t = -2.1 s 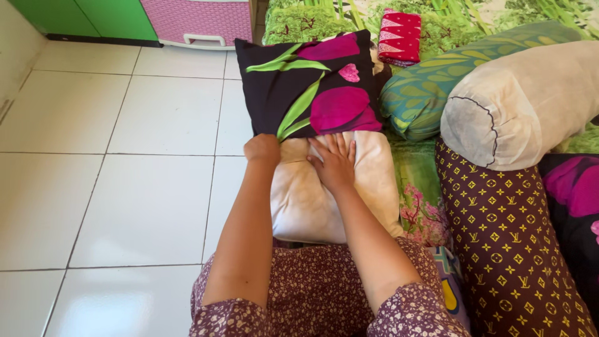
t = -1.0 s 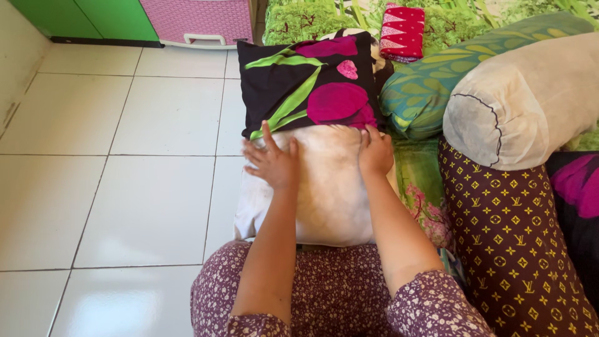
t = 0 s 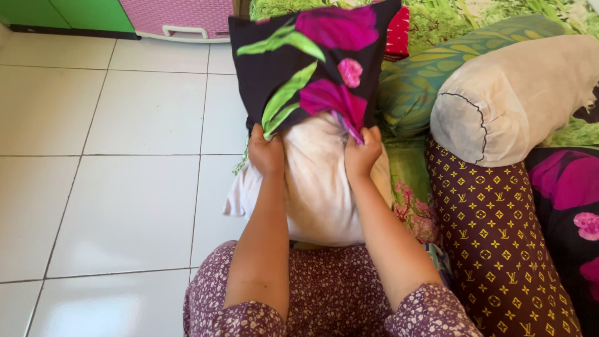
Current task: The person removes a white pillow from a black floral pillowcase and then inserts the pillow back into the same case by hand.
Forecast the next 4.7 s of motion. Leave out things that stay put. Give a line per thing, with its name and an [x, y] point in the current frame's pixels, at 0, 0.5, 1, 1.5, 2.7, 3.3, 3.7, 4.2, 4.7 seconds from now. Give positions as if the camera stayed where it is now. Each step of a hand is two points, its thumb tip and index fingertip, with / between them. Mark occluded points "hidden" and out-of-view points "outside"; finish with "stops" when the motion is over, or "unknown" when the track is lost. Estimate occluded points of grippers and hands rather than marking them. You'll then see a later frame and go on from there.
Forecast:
white pillow: [314, 178] [318, 158] [315, 167] [319, 149] [331, 119] [335, 97] [336, 88] stops
black floral pillowcase: [311, 67] [320, 62] [316, 68] [316, 68] [316, 68] [312, 148] stops
left hand: [275, 131]/[268, 131] [295, 124]/[274, 108] [300, 159]/[291, 139] [303, 170]/[301, 152] [288, 131]/[285, 123] [289, 150]/[294, 137] [286, 147]/[285, 134] [286, 148]/[285, 140] [295, 132]/[289, 130]
right hand: [352, 131]/[357, 136] [346, 126]/[353, 115] [311, 174]/[316, 150] [302, 205]/[310, 159] [331, 139]/[338, 98] [346, 107]/[358, 67] [347, 98]/[362, 58] stops

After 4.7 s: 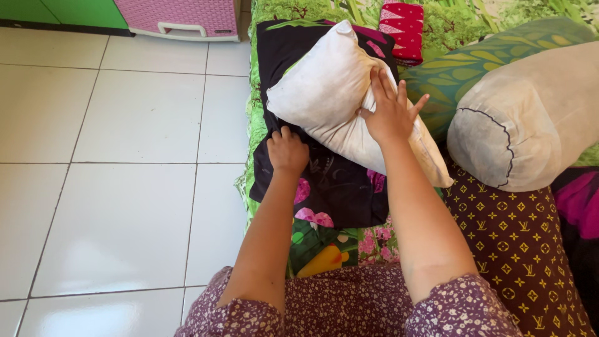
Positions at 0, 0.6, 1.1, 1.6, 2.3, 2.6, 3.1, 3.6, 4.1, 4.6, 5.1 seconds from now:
white pillow: [346, 101] [355, 103] [358, 135] [364, 145] [372, 158] [374, 155] [376, 162] [403, 166] [454, 207] [357, 191] [280, 226]
black floral pillowcase: [323, 161] [323, 163] [329, 78] [324, 73] [318, 78] [316, 75] [317, 78] [340, 63] [513, 121] outside [467, 174]
left hand: [300, 142]/[294, 139] [292, 125]/[287, 121] [269, 115]/[272, 124] [309, 130]/[293, 136] [298, 148]/[292, 148] [308, 164]/[288, 156] [305, 157]/[301, 154] [358, 124]/[364, 107] [464, 201]/[498, 195] [495, 208]/[529, 200] [323, 155]/[316, 130]
right hand: [357, 113]/[375, 69] [372, 121]/[394, 81] [380, 159]/[397, 142] [364, 173]/[387, 158] [313, 152]/[304, 142] [319, 142]/[314, 123] [315, 176]/[319, 155] [343, 152]/[392, 155] [333, 198]/[389, 206] [319, 211]/[372, 199] [283, 191]/[305, 162]

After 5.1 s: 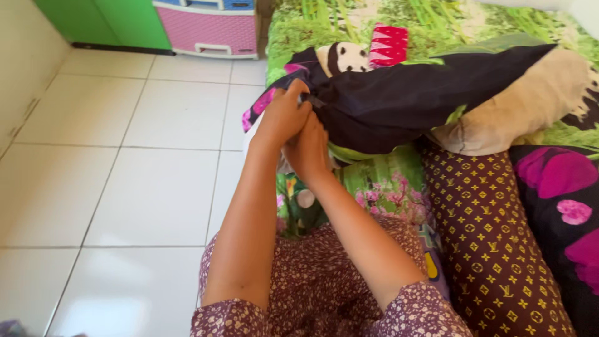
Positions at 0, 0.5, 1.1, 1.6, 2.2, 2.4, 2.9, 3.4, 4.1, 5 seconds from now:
white pillow: [281, 154] [303, 175] [309, 140] [307, 121] [306, 145] [302, 147] [299, 159] [289, 157] [290, 157] [285, 155]
black floral pillowcase: [398, 101] [414, 129] [426, 123] [437, 109] [430, 135] [427, 132] [406, 126] [394, 129] [393, 125] [388, 120]
left hand: [310, 102]/[307, 86] [279, 159]/[263, 142] [291, 154]/[276, 111] [285, 128]/[280, 112] [293, 116]/[262, 112] [307, 128]/[291, 124] [312, 125]/[306, 129] [293, 108]/[279, 103] [280, 111]/[277, 97] [274, 115]/[276, 107]
right hand: [283, 130]/[298, 107] [319, 125]/[320, 112] [339, 113]/[329, 102] [352, 67]/[348, 57] [336, 88]/[324, 71] [322, 87]/[315, 73] [294, 103]/[288, 98] [297, 121]/[300, 93] [304, 115]/[299, 102] [305, 138]/[294, 120]

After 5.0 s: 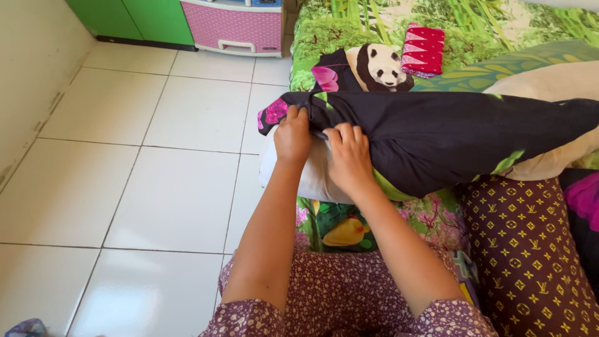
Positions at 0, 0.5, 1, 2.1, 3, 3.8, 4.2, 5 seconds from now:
white pillow: [314, 168] [316, 167] [315, 157] [331, 165] [327, 173] [322, 173] [321, 172] [318, 165]
black floral pillowcase: [431, 136] [428, 132] [432, 126] [438, 130] [437, 133] [431, 126] [429, 123] [428, 122]
left hand: [302, 124]/[305, 115] [300, 124]/[302, 119] [320, 125]/[282, 107] [312, 129]/[316, 114] [308, 140]/[310, 128] [300, 155]/[301, 134] [298, 146]/[300, 130] [294, 126]/[291, 118]
right hand: [336, 153]/[326, 134] [344, 161]/[325, 142] [354, 140]/[351, 139] [369, 147]/[373, 147] [364, 153]/[364, 151] [356, 142]/[356, 141] [349, 145]/[345, 142] [318, 147]/[335, 129]

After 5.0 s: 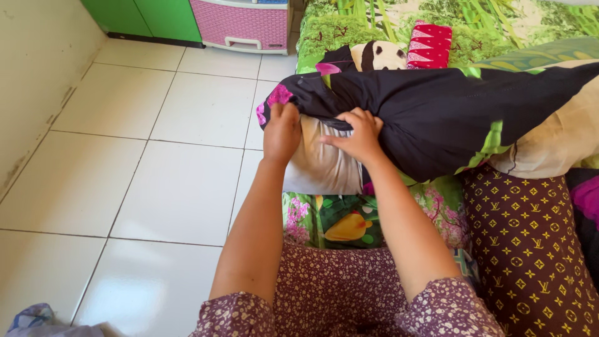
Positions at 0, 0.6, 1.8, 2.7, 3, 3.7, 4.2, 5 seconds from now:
white pillow: [320, 159] [313, 169] [312, 165] [317, 154] [315, 137] [353, 135] [358, 132] [341, 125]
black floral pillowcase: [431, 117] [422, 114] [423, 114] [413, 110] [402, 72] [322, 67] [326, 66] [322, 63]
left hand: [297, 120]/[294, 112] [300, 136]/[303, 119] [297, 121]/[292, 113] [291, 118]/[282, 106] [275, 115]/[271, 110] [312, 130]/[302, 133] [312, 123]/[302, 124] [298, 131]/[296, 123]
right hand: [321, 142]/[337, 124] [322, 139]/[321, 131] [312, 141]/[318, 122] [301, 182]/[323, 144] [318, 160]/[318, 117] [325, 167]/[335, 129] [326, 160]/[324, 132] [327, 150]/[351, 127]

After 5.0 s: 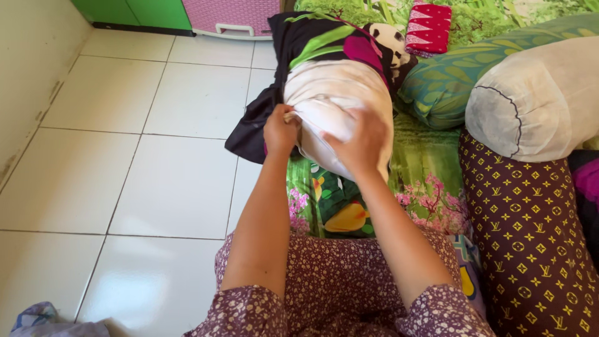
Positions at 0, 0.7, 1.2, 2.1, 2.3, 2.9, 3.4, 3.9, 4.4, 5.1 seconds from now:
white pillow: [339, 112] [375, 84] [360, 107] [351, 88] [341, 88] [343, 92] [349, 106] [363, 114] [356, 122] [369, 114]
black floral pillowcase: [318, 47] [448, 27] [406, 48] [416, 45] [411, 42] [412, 47] [408, 52] [408, 57] [414, 61] [404, 61]
left hand: [295, 120]/[292, 112] [323, 113]/[322, 88] [323, 156]/[310, 122] [362, 125]/[368, 116] [347, 112]/[347, 106] [353, 140]/[352, 112] [360, 144]/[366, 136] [387, 158]/[404, 129] [388, 155]/[391, 147] [385, 172]/[387, 144]
right hand: [325, 138]/[350, 114] [388, 97]/[404, 81] [354, 122]/[374, 95] [377, 139]/[377, 132] [373, 145]/[369, 124] [369, 149]/[370, 137] [364, 166]/[372, 163] [377, 175]/[381, 168] [378, 179]/[382, 175] [375, 178]/[383, 165]

